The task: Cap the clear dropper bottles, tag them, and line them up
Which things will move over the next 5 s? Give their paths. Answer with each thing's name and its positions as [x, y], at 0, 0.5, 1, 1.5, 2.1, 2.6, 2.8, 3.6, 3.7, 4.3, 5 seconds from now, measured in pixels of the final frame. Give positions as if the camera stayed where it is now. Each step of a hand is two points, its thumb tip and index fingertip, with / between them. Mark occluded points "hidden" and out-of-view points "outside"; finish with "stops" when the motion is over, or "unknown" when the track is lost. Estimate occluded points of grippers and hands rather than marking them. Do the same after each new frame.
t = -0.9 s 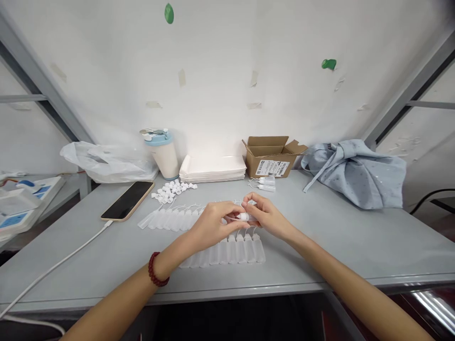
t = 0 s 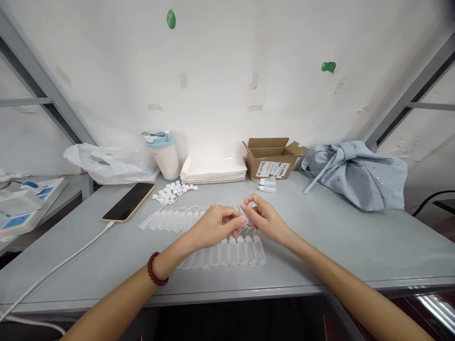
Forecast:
clear dropper bottle: [247, 219] [246, 220] [248, 217] [248, 198] [242, 208] [265, 185] [264, 189] [267, 194] [267, 194] hidden hidden
clear dropper bottle: hidden hidden hidden hidden hidden [258, 216] [258, 216] [259, 215] [259, 215] [260, 202] [248, 206]
small white cap: [242, 221] [242, 222] [242, 216] [239, 197] [236, 208] [257, 183] [256, 188] hidden hidden hidden hidden
small white cap: hidden hidden hidden hidden hidden hidden [190, 186] [200, 191] [201, 191] [211, 191] [235, 202]
left hand: [246, 219]/[244, 231] [247, 216]/[237, 236] [244, 220]/[243, 223] [227, 194]/[223, 205] [239, 211]/[231, 227] [190, 180]/[192, 186] [188, 186]/[192, 186] [201, 192]/[202, 190] [202, 193]/[203, 190] [216, 194]/[213, 190] [239, 203]/[241, 202]
right hand: [241, 206]/[245, 210] [240, 207]/[243, 210] [242, 202]/[245, 208] [249, 200]/[249, 197] [244, 211]/[237, 211] [261, 186]/[258, 184] [263, 190]/[261, 187] [258, 212]/[265, 216] [258, 213]/[267, 218] [258, 202]/[265, 205] [249, 204]/[248, 214]

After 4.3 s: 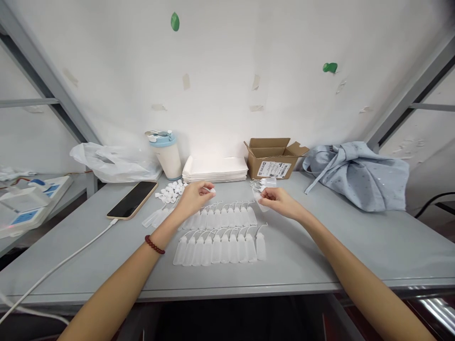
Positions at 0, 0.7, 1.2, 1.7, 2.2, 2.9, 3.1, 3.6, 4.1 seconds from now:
clear dropper bottle: [261, 202] [249, 205] [247, 207] stops
small white cap: [213, 190] [236, 201] [238, 205] [238, 205] [238, 208] stops
left hand: [217, 193]/[214, 190] [240, 202]/[242, 201] [241, 206]/[240, 209] [241, 209]/[243, 207] [242, 210]/[239, 209] [244, 211]/[245, 210] [243, 209]/[243, 215] [244, 208]/[238, 221] [245, 210]/[242, 219]
right hand: [259, 201]/[266, 205] [249, 203]/[249, 213] [247, 202]/[248, 214] [247, 199]/[253, 215] [246, 199]/[253, 215] [248, 196]/[251, 212] [248, 196]/[250, 211] [247, 202]/[251, 213] [247, 204]/[247, 211]

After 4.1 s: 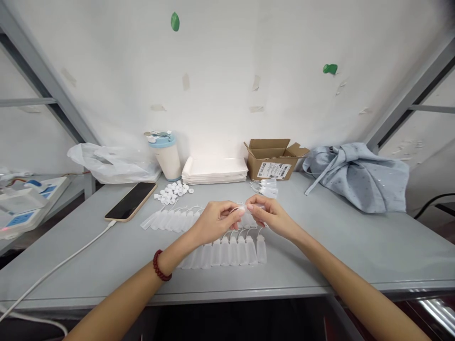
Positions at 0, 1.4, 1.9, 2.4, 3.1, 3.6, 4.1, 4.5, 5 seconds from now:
clear dropper bottle: [247, 209] [249, 216] [249, 216] [264, 189] [269, 193] stops
clear dropper bottle: hidden hidden hidden [252, 218] [252, 218] [252, 218] [252, 217] [253, 215] [253, 206]
small white cap: [241, 209] [244, 218] [244, 217] [256, 187] [261, 190] hidden hidden hidden hidden
small white cap: hidden hidden hidden hidden hidden [195, 187] [205, 186] [212, 188] [231, 201]
left hand: [245, 211]/[243, 221] [248, 219]/[242, 231] [243, 222]/[239, 225] [218, 192]/[219, 191] [191, 191]/[195, 192] [195, 190]/[196, 190] [208, 186]/[205, 184] [216, 189]/[213, 188] [233, 201]/[234, 201]
right hand: [247, 205]/[247, 213] [247, 202]/[258, 216] [244, 201]/[255, 215] [263, 184]/[266, 192] [273, 186]/[278, 185] [261, 194]/[265, 197] [253, 214]/[263, 219] [254, 213]/[263, 219] [251, 205]/[254, 208]

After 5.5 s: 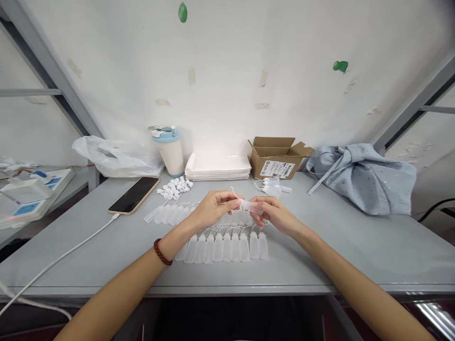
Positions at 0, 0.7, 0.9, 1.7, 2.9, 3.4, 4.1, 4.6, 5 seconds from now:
small white cap: [240, 202] [242, 207] [243, 207] [243, 209] [241, 206] [239, 205] [241, 205] [242, 211] [243, 212]
left hand: [243, 202]/[246, 205] [245, 208]/[245, 214] [246, 209]/[247, 213] [247, 209]/[242, 215] [244, 208]/[241, 215] [245, 203]/[237, 221] [244, 203]/[237, 221] [244, 211]/[233, 225] [243, 215]/[234, 220]
right hand: [251, 205]/[251, 214] [246, 206]/[249, 216] [248, 203]/[251, 217] [247, 203]/[254, 217] [248, 202]/[251, 217] [247, 207]/[243, 207] [247, 208]/[242, 208] [248, 205]/[248, 214] [246, 205]/[261, 214]

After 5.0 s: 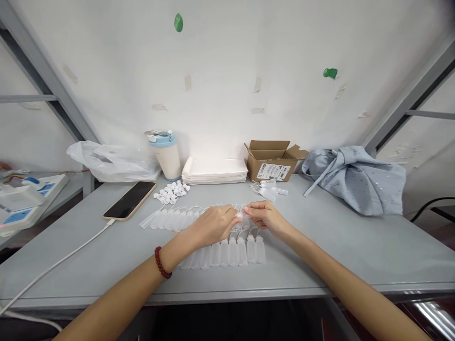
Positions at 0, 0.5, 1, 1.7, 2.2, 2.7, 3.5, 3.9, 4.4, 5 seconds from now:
clear dropper bottle: [245, 214] [272, 188] [279, 187] hidden hidden hidden hidden hidden hidden hidden
clear dropper bottle: hidden [245, 219] [245, 219] [245, 219] [245, 218] [248, 210] [246, 210] [244, 212] stops
small white cap: hidden hidden hidden [195, 190] [207, 192] [210, 193] [236, 205] [236, 211] [240, 209] [239, 213]
left hand: [239, 218]/[231, 223] [196, 191]/[197, 195] [184, 192]/[183, 194] [194, 190]/[194, 191] [206, 193]/[206, 194] [212, 194]/[210, 195] [238, 207]/[237, 209] [240, 210]/[236, 219] [242, 211]/[243, 213] [242, 214]/[237, 226]
right hand: [243, 208]/[258, 217] [268, 185]/[266, 186] [274, 185]/[275, 182] [262, 193]/[262, 196] [244, 217]/[252, 218] [246, 209]/[252, 213] [247, 205]/[247, 217] [243, 205]/[253, 218] [245, 202]/[251, 218] [245, 204]/[250, 221]

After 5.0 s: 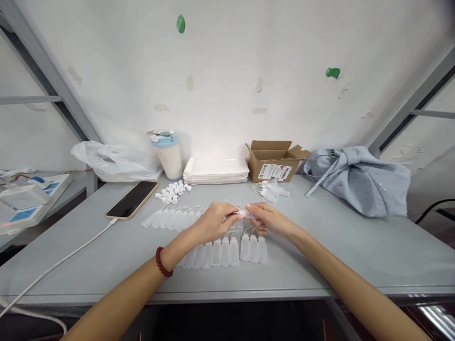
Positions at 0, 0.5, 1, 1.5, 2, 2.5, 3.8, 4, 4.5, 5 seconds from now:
clear dropper bottle: [247, 214] [245, 208] [245, 207] [245, 210] [244, 212] [244, 210] [269, 192] [269, 194] [270, 198] [270, 198]
left hand: [243, 215]/[238, 226] [240, 203]/[234, 220] [241, 208]/[238, 218] [242, 206]/[234, 225] [234, 215]/[231, 221] [242, 210]/[233, 224] [174, 201]/[172, 202] [173, 202]/[171, 203] [181, 193]/[178, 196] [209, 191]/[205, 193]
right hand: [246, 205]/[252, 221] [245, 206]/[244, 213] [248, 201]/[251, 214] [247, 203]/[247, 213] [245, 203]/[251, 216] [246, 202]/[250, 216] [266, 191]/[263, 189] [258, 197]/[255, 200] [239, 219]/[249, 224] [241, 219]/[250, 223]

